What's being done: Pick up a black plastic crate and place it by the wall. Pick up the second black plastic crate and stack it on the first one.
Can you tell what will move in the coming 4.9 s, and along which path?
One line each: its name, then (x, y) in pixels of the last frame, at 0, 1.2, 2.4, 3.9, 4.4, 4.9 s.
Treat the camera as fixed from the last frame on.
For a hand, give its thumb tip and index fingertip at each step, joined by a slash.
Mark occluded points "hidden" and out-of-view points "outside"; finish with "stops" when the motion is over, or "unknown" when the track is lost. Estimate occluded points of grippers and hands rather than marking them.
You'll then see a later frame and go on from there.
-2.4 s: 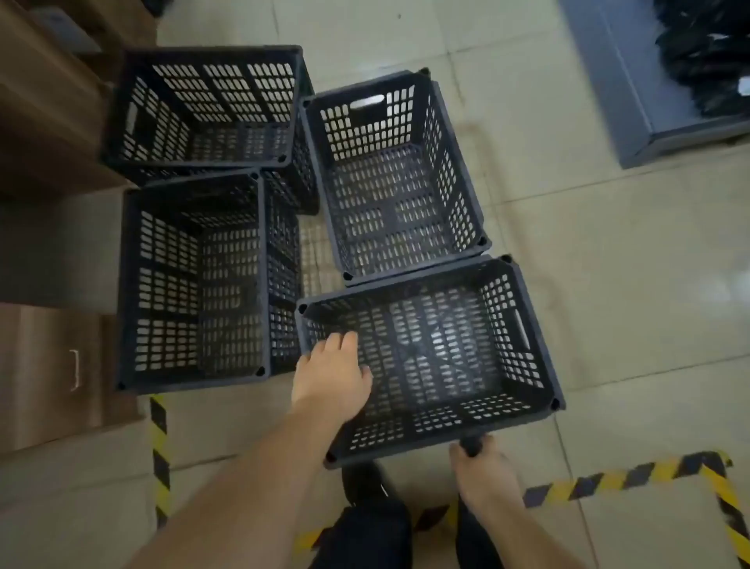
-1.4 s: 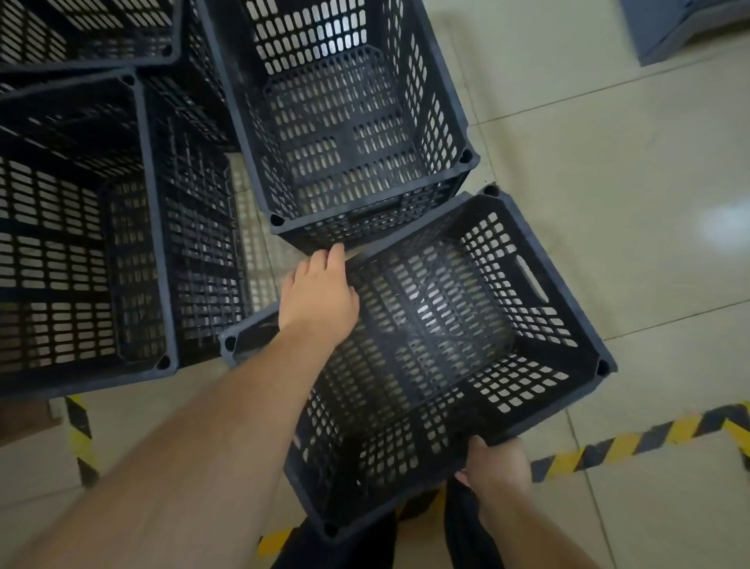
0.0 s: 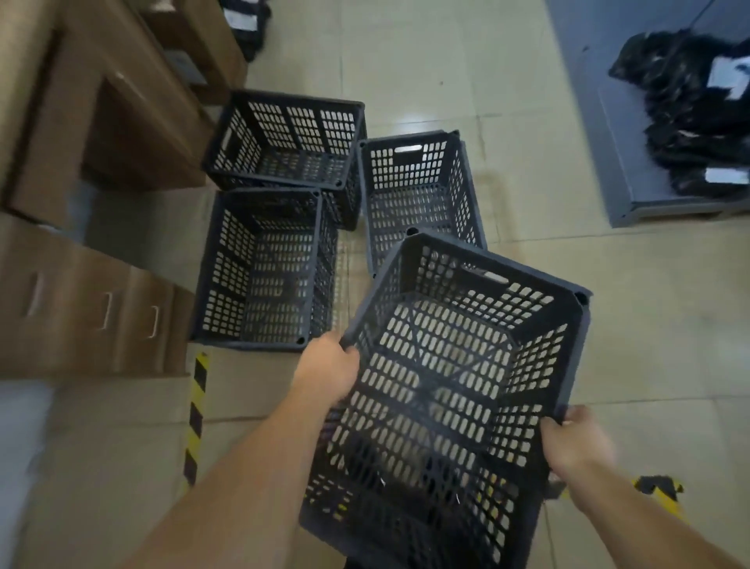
black plastic crate: (439, 405) outside outside outside (13, 564) (13, 564)
left hand: (349, 343)/(345, 344) outside outside outside outside outside
right hand: (547, 419)/(553, 422) (110, 500)/(132, 464) outside outside outside (12, 518)/(40, 477)

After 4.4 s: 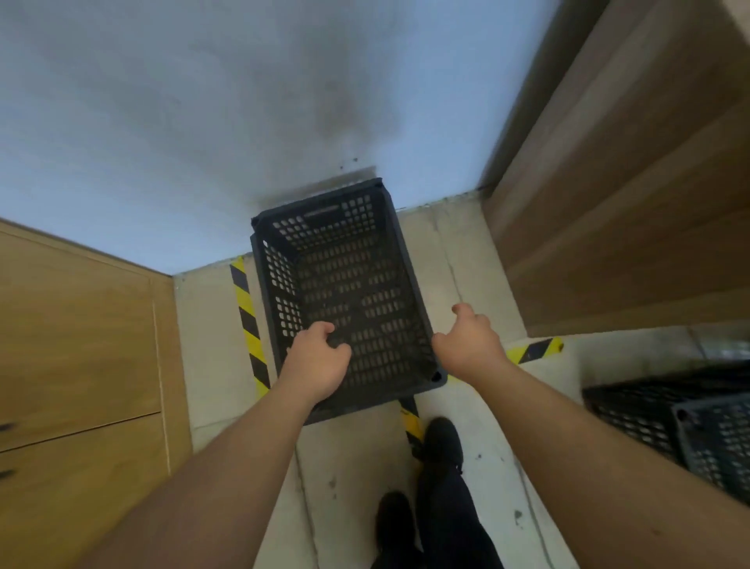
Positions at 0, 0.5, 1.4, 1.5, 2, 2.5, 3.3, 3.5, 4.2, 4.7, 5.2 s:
black plastic crate: (682, 432) (682, 432) (682, 432) (682, 432) (682, 432) (656, 432) (690, 470) (725, 497) outside outside outside
left hand: (344, 341)/(329, 323) (476, 421)/(460, 380) outside outside outside outside outside outside outside outside outside
right hand: (439, 333)/(457, 310) (587, 461)/(604, 435) outside outside outside outside outside outside outside outside outside

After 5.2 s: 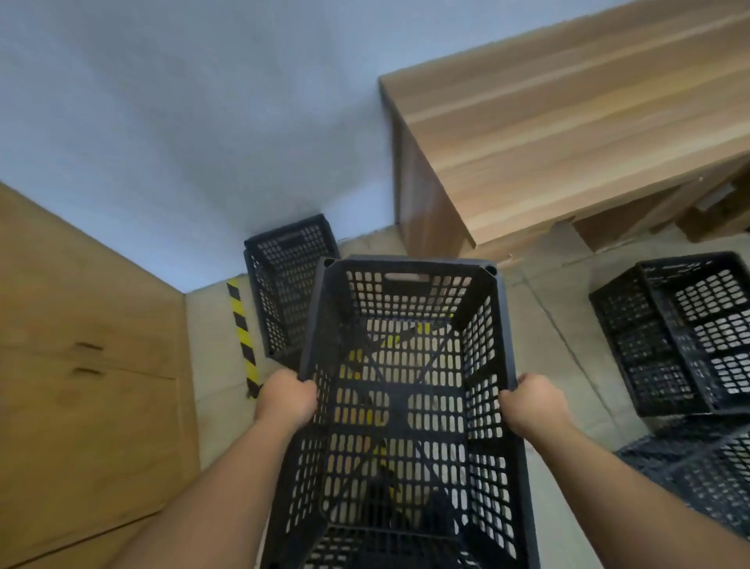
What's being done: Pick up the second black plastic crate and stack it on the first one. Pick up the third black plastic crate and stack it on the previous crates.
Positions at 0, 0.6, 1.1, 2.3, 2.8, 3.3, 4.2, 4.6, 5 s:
black plastic crate: (404, 417) (298, 351) (275, 286) (270, 233) (273, 234) (277, 221) stops
left hand: (304, 382)/(299, 390) (205, 343)/(210, 354) (193, 288)/(202, 298) (217, 246)/(222, 253) (217, 258)/(218, 247) (222, 248)/(212, 242) (304, 212)/(309, 196) (403, 233)/(413, 213) (586, 318)/(590, 292)
right hand: (506, 392)/(512, 395) (381, 299)/(393, 301) (347, 240)/(357, 241) (323, 209)/(328, 211) (328, 212)/(335, 212) (328, 204)/(341, 203) (373, 210)/(396, 214) (489, 260)/(510, 271) (715, 391)/(726, 407)

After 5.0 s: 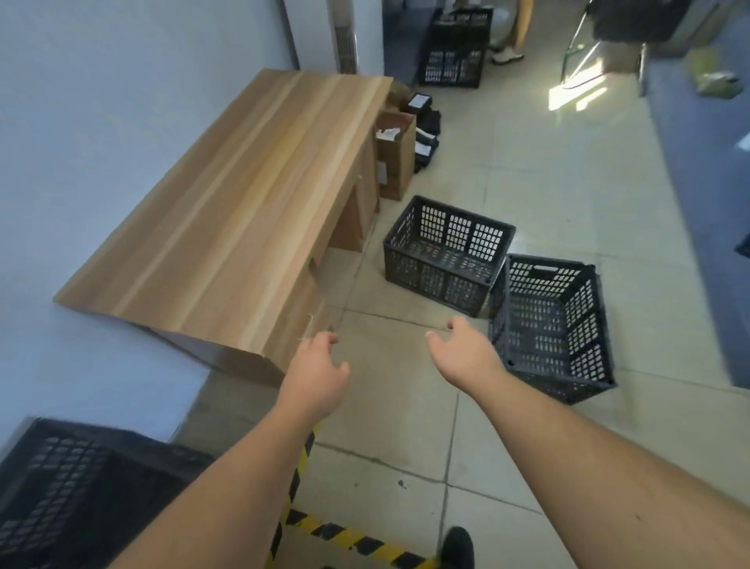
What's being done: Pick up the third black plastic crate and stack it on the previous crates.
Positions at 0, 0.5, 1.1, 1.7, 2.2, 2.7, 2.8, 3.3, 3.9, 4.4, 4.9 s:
black plastic crate: (551, 326) (551, 326) (551, 326) (551, 326) (548, 326) (537, 344) (536, 344) (554, 348) (569, 328) (534, 299) (478, 335)
left hand: (343, 358)/(334, 334) (495, 307)/(482, 287) (545, 264)/(534, 255) (568, 259)/(555, 253) (546, 288)/(534, 284) (523, 302)/(512, 304) (522, 303)/(514, 306) (533, 296)/(536, 298) (541, 261)/(546, 265) (505, 250)/(511, 258) (441, 340)/(451, 349)
right hand: (432, 328)/(450, 324) (579, 293)/(589, 297) (629, 267)/(636, 281) (639, 269)/(644, 277) (611, 295)/(616, 301) (595, 315)/(606, 318) (595, 318)/(604, 319) (625, 322)/(632, 324) (674, 276)/(678, 280) (645, 223)/(654, 227) (563, 235)/(571, 239)

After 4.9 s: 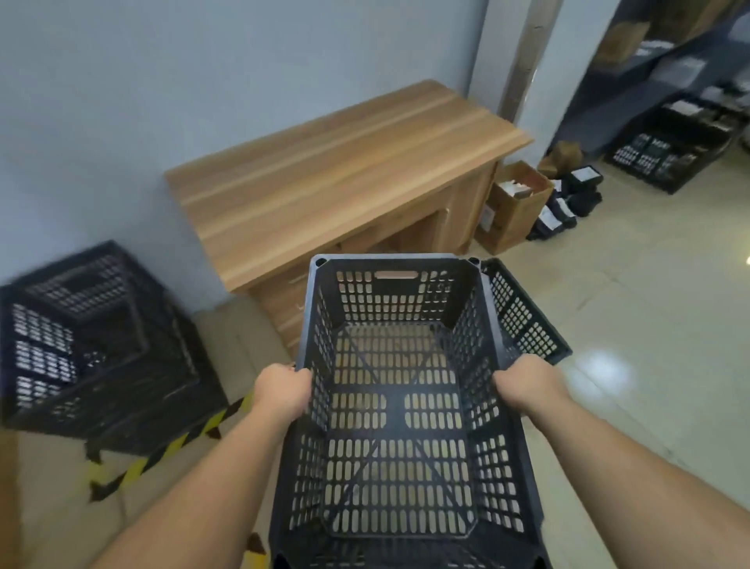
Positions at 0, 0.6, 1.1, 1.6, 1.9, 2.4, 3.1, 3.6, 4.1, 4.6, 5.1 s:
black plastic crate: (404, 411) (193, 461) (46, 417) outside outside outside outside outside outside outside outside
left hand: (302, 375)/(309, 389) (9, 466)/(28, 481) outside outside outside outside outside outside outside outside outside
right hand: (501, 375)/(510, 386) (257, 374)/(273, 386) (108, 312)/(127, 317) (29, 248)/(50, 255) (9, 232)/(21, 236) (18, 214)/(29, 221) (23, 220)/(33, 225) (25, 222)/(39, 225) (20, 231)/(38, 227) (23, 229)/(52, 216) (79, 219)/(116, 211)

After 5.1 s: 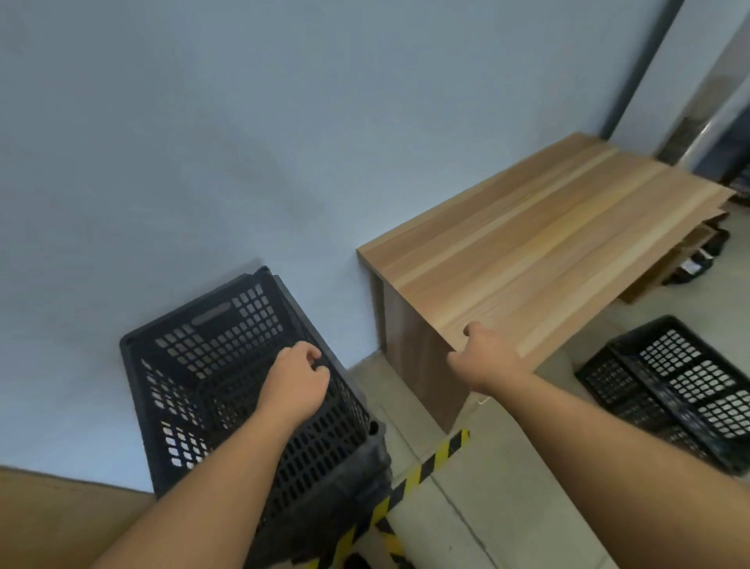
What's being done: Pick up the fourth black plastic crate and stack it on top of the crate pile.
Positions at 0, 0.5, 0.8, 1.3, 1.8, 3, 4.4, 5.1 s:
black plastic crate: (668, 393) (668, 393) (668, 393) (668, 393) (668, 393) (668, 393) (696, 388) (745, 371)
left hand: (318, 362)/(318, 352) (553, 371)/(549, 356) (668, 369)/(662, 351) outside outside outside (672, 393)/(657, 399) (697, 372)/(699, 374)
right hand: (455, 352)/(468, 335) (698, 396)/(706, 382) outside outside outside outside (728, 371)/(730, 366) outside

